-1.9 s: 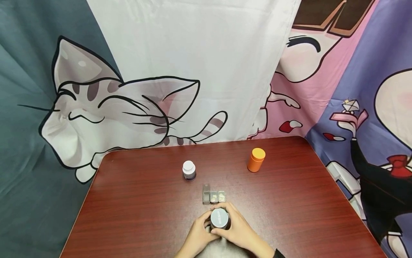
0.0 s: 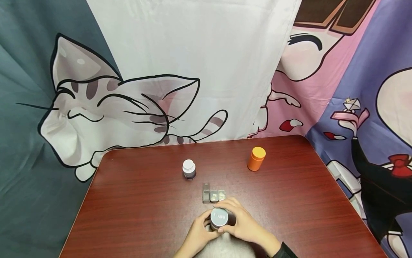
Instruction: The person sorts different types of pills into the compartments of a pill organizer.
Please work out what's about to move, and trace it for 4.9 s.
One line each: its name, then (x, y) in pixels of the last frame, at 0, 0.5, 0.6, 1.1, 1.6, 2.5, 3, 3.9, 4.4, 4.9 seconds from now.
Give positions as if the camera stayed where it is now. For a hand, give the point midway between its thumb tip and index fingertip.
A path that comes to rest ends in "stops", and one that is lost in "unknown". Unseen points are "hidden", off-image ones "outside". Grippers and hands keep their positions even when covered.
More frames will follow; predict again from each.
gray bottle cap with orange rim: (219, 217) (219, 217) (219, 217) (219, 216) (219, 217) (221, 217) (242, 213) (259, 221) stops
right hand: (210, 219) (212, 219) (210, 218) (208, 217) (209, 218) (212, 219) (232, 215) (252, 225) stops

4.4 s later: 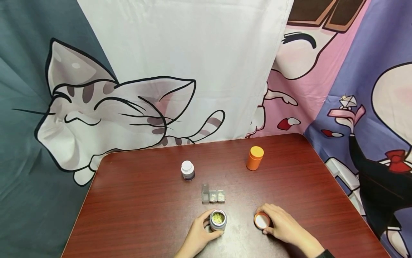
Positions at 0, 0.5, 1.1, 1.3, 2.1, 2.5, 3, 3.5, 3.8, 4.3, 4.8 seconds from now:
gray pill bottle: (218, 221) (218, 221) (218, 221) (218, 221) (218, 221) (218, 220) (223, 208) (217, 192) (216, 190) stops
left hand: (216, 221) (216, 221) (206, 218) (198, 209) (201, 193) stops
right hand: (255, 224) (254, 225) (231, 214) (224, 213) (209, 222) (210, 223) (214, 209) (212, 190) (212, 192) stops

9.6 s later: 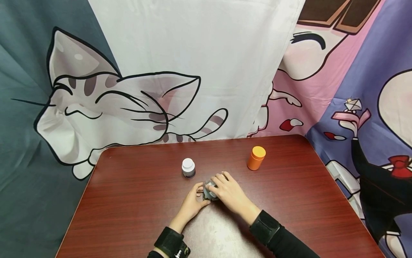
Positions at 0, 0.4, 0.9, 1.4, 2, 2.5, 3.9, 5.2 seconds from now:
gray pill bottle: (211, 191) (214, 190) (219, 188) (224, 189) (227, 188) (228, 190) (221, 214) (221, 214)
left hand: (202, 193) (202, 193) (202, 193) (202, 193) (202, 193) (202, 193) (202, 193) (194, 201)
right hand: (205, 188) (211, 189) (213, 187) (216, 189) (221, 188) (222, 190) (214, 214) (218, 214)

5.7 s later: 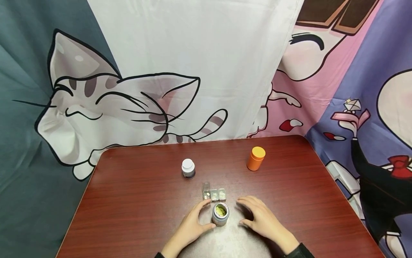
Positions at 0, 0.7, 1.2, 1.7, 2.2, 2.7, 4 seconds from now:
gray bottle cap with orange rim: (263, 220) (261, 220) (262, 222) (262, 221) (253, 214) (238, 202) (222, 209)
left hand: (208, 212) (217, 213) stops
right hand: (233, 212) (249, 216) (250, 222) (251, 225) (242, 214) (228, 202) (217, 213)

